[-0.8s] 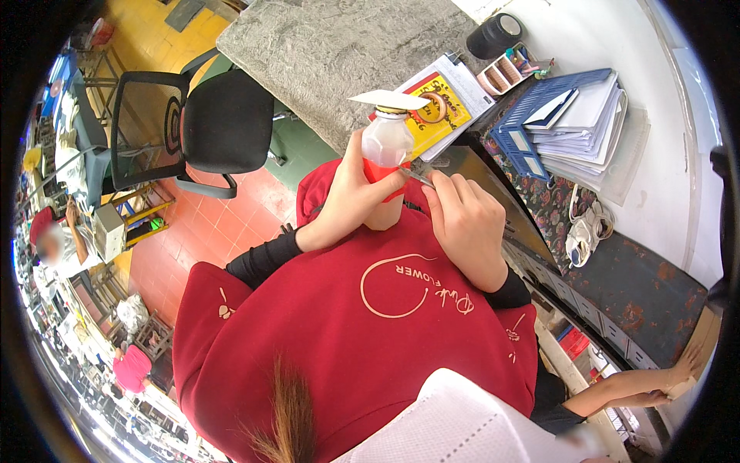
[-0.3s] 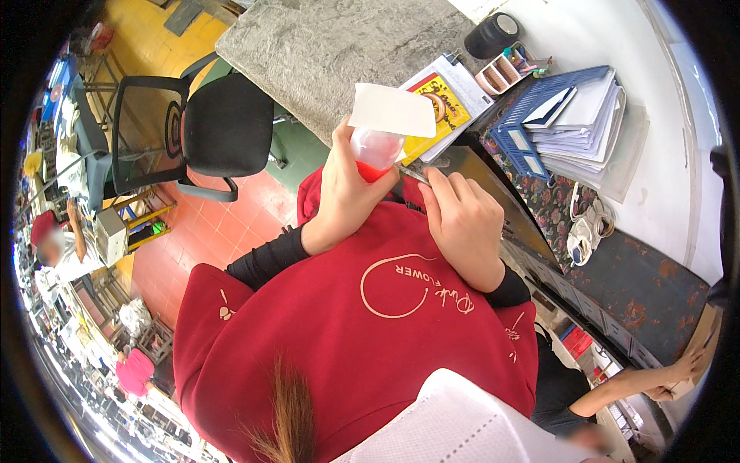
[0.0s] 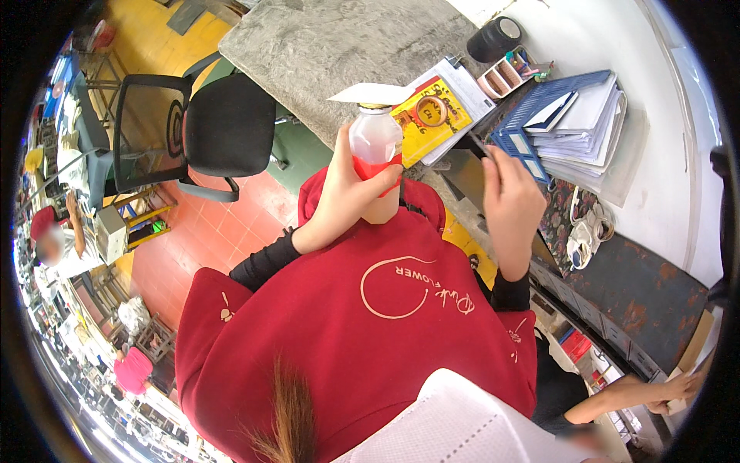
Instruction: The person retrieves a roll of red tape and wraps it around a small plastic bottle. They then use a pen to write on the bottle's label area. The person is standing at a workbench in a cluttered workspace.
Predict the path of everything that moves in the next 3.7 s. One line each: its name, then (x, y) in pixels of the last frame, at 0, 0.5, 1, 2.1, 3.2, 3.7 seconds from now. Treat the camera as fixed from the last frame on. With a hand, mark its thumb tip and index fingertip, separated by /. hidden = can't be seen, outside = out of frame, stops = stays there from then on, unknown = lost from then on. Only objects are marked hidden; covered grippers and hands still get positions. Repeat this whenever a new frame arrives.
small plastic bottle with red tape band: (377, 162) (410, 179) (411, 188) (414, 196) (398, 176) (398, 184)
slim metal utility knife: (480, 145) (444, 217) (441, 219) (454, 227) (457, 197) (461, 197)
left hand: (400, 169)/(370, 125) (423, 196)/(416, 137) (414, 195)/(419, 150) (406, 189)/(430, 149) (393, 149)/(414, 136) (387, 149)/(411, 146)
right hand: (477, 163)/(486, 149) (436, 191)/(431, 183) (435, 196)/(437, 187) (424, 199)/(435, 198) (416, 176)/(421, 184) (429, 188)/(432, 202)

